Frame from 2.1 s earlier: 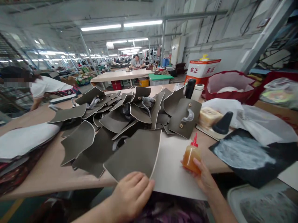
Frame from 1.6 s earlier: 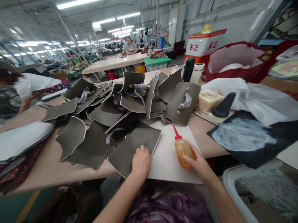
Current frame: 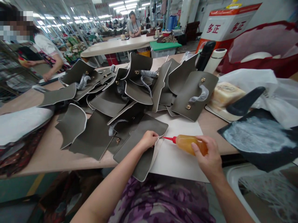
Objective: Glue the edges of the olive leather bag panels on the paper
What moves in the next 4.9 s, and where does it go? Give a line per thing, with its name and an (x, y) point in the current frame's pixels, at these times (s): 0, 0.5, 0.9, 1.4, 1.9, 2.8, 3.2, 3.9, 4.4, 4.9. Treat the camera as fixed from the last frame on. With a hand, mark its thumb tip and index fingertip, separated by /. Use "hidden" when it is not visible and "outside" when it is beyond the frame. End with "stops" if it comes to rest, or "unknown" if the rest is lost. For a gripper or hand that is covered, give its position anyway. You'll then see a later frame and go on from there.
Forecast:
glue squeeze bottle with red nozzle: (190, 144) (190, 140) (190, 139) (189, 137) (188, 139) (186, 156) (184, 163) (181, 170) (188, 152) (188, 153)
left hand: (158, 139)/(160, 139) (159, 138)/(160, 139) (161, 136)/(163, 132) stops
right hand: (195, 145)/(197, 138) (195, 140)/(197, 134) (196, 138)/(198, 133) (194, 137)/(195, 131) (193, 137)/(194, 132) (192, 153)/(192, 148) (191, 159)/(190, 154) (188, 165)/(187, 161) (195, 151)/(196, 147) (194, 153)/(194, 148)

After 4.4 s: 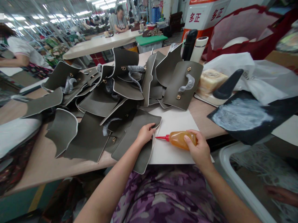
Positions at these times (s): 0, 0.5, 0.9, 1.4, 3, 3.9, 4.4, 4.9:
glue squeeze bottle with red nozzle: (181, 139) (181, 140) (174, 154) (186, 146) (185, 123) stops
olive leather bag panel with handle: (136, 139) (136, 139) (136, 140) (136, 140) (134, 140) (144, 161) (144, 155) (146, 156)
left hand: (155, 130)/(155, 124) (156, 129)/(155, 124) (155, 129)/(155, 124) (155, 129)/(155, 124) (137, 131)/(129, 131) (126, 159)/(126, 145) (130, 167)/(129, 152) (133, 165)/(134, 150)
right hand: (187, 138)/(187, 134) (186, 139)/(186, 134) (179, 149)/(178, 145) (191, 139)/(189, 137) (185, 141)/(182, 134) (157, 159)/(154, 146) (147, 163)/(147, 148) (152, 155)/(150, 148)

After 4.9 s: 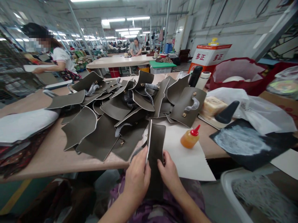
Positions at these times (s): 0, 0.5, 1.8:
olive leather bag panel with handle: (155, 158) (155, 157) (147, 152)
left hand: (145, 162)/(148, 149) (143, 163)/(145, 148) (134, 153)/(134, 141)
right hand: (160, 159)/(158, 153) (162, 148)/(162, 152) (156, 155)/(152, 157)

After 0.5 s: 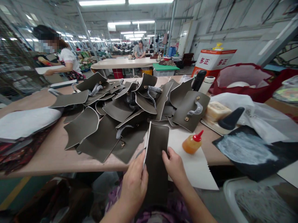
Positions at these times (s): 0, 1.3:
olive leather bag panel with handle: (156, 161) (148, 156)
left hand: (144, 167)/(147, 152) (135, 156)/(136, 143)
right hand: (163, 152)/(163, 156) (158, 159)/(153, 161)

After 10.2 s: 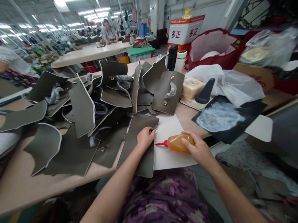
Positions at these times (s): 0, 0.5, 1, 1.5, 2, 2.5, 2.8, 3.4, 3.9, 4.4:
glue squeeze bottle with red nozzle: (180, 144) (181, 154) (184, 159) (196, 127) (171, 127) stops
olive leather bag panel with handle: (138, 144) (138, 143) (138, 143) (141, 144) (141, 147) (143, 152) (140, 151) (136, 150) (140, 157) (134, 154)
left hand: (155, 131)/(153, 132) (155, 131)/(153, 131) (154, 131)/(153, 131) (154, 139)/(157, 138) (132, 140)/(126, 131) (126, 146)/(126, 145) (118, 154)/(118, 151) (117, 166)/(116, 155) (114, 171)/(115, 157) (103, 162)/(104, 151)
right hand: (184, 140)/(182, 134) (186, 150)/(183, 143) (188, 152)/(185, 147) (202, 130)/(188, 129) (173, 133)/(178, 126) (160, 140)/(162, 135) (149, 148)/(155, 138) (134, 163)/(133, 159) (138, 145)/(139, 149) (137, 150)/(136, 152)

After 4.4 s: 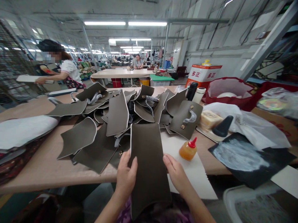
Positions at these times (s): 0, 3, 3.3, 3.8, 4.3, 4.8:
glue squeeze bottle with red nozzle: (188, 150) (188, 150) (188, 150) (188, 150) (189, 144) (193, 137)
olive leather bag panel with handle: (149, 166) (159, 95) stops
olive leather bag panel with handle: hidden (103, 107) (150, 132) (155, 162) (142, 155) (142, 154)
left hand: (135, 158)/(136, 150) (53, 82)/(60, 83) (111, 107)/(112, 107) (151, 145)/(151, 145) (160, 159)/(155, 157) (158, 157)/(156, 156)
right hand: (164, 156)/(160, 159) (157, 137)/(155, 132) (171, 152)/(171, 141) (172, 187)/(163, 175) (191, 152)/(198, 147) (190, 143)/(197, 136)

